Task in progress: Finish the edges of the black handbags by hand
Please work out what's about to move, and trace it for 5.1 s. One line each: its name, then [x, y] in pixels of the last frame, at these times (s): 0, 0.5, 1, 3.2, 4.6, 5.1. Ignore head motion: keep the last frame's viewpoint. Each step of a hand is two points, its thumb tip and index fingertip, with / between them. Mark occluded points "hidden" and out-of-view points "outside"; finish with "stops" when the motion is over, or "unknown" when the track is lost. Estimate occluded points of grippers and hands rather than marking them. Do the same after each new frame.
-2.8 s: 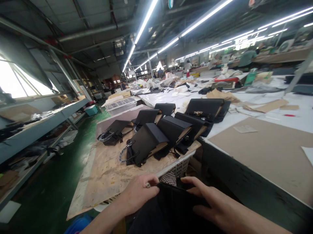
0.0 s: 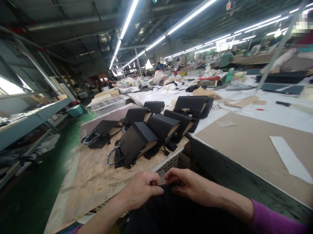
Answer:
black handbag with gold clasp: [169, 211] [181, 216] [198, 227] [194, 227] [252, 218] outside
left hand: [161, 191]/[157, 194] [170, 197]/[175, 183] [190, 202]/[190, 205] [177, 206]/[182, 202] outside/[163, 201] outside/[156, 233]

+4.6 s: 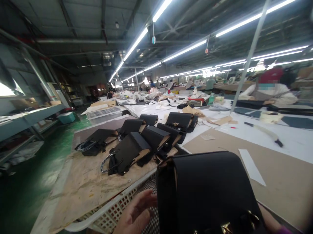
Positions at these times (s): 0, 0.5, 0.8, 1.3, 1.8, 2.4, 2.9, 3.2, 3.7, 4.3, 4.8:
black handbag with gold clasp: [208, 194] [158, 213] [145, 226] [142, 221] [152, 226] [143, 224] outside outside [136, 226] [135, 211] [135, 211]
left hand: [147, 211]/[153, 192] [137, 222]/[146, 210] outside/[129, 228] [123, 219]/[132, 214] unknown

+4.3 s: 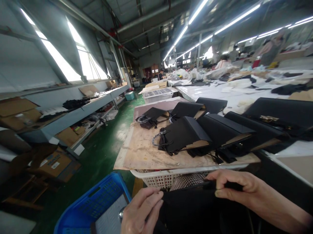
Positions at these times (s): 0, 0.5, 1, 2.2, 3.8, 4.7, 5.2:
black handbag with gold clasp: [201, 212] [201, 212] [205, 211] [198, 216] [203, 212] [192, 208] [196, 213]
left hand: [158, 201]/[165, 194] [157, 200]/[164, 196] [163, 200]/[170, 195] [161, 202]/[157, 206] [167, 206]/[163, 201] [168, 200]/[166, 201] [166, 202]/[161, 211]
right hand: [214, 191]/[224, 197] [221, 208]/[230, 214] [225, 203]/[232, 208] [206, 190]/[216, 197] [209, 182]/[216, 191] [201, 177]/[209, 185] [204, 181]/[212, 182]

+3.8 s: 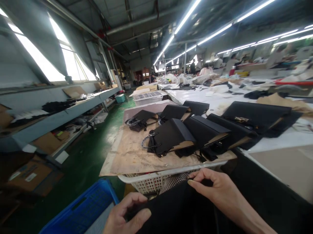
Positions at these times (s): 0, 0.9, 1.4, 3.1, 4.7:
black handbag with gold clasp: [183, 211] [174, 207] [178, 212] [179, 229] outside
left hand: [149, 209]/[146, 205] [151, 203]/[151, 204] [149, 205]/[145, 216] outside/[154, 213] [196, 216]/[207, 199]
right hand: [190, 180]/[196, 188] [183, 176]/[190, 183] [185, 179]/[192, 180] [170, 204]/[172, 192] unknown

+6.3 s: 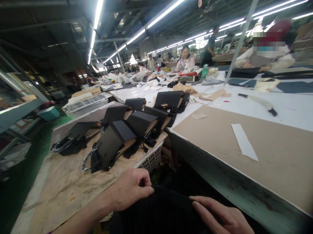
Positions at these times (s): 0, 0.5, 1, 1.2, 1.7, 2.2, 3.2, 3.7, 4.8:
black handbag with gold clasp: [159, 213] [156, 218] [151, 224] [140, 223] [136, 216] [131, 221] [123, 221] [131, 219] [123, 227]
left hand: [151, 189]/[147, 191] [149, 193]/[143, 194] [145, 201]/[141, 202] [140, 202]/[136, 202] [130, 194]/[125, 200] [132, 199]/[128, 205] [115, 209]/[113, 208] [118, 202]/[116, 208] [111, 209]/[110, 217]

